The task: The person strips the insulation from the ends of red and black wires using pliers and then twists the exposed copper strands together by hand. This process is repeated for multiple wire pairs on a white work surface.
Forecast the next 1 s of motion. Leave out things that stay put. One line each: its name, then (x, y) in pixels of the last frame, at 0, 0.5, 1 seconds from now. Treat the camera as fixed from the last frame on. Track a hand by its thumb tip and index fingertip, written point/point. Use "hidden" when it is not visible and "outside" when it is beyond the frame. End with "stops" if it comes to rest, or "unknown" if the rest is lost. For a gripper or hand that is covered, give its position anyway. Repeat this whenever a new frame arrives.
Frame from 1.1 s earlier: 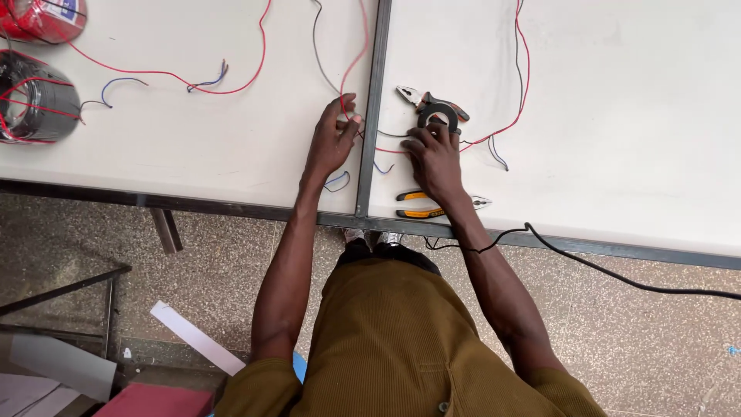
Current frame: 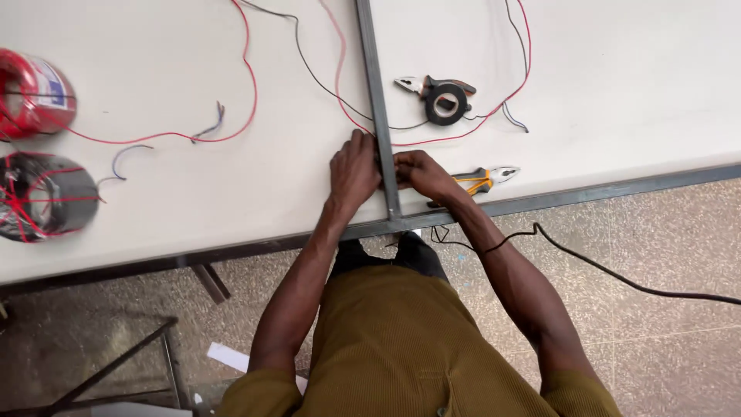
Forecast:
left hand: (370, 163)/(372, 148) (360, 159)/(359, 148) (356, 166)/(345, 142)
right hand: (392, 169)/(379, 174) (402, 143)/(390, 126) (370, 155)/(360, 148)

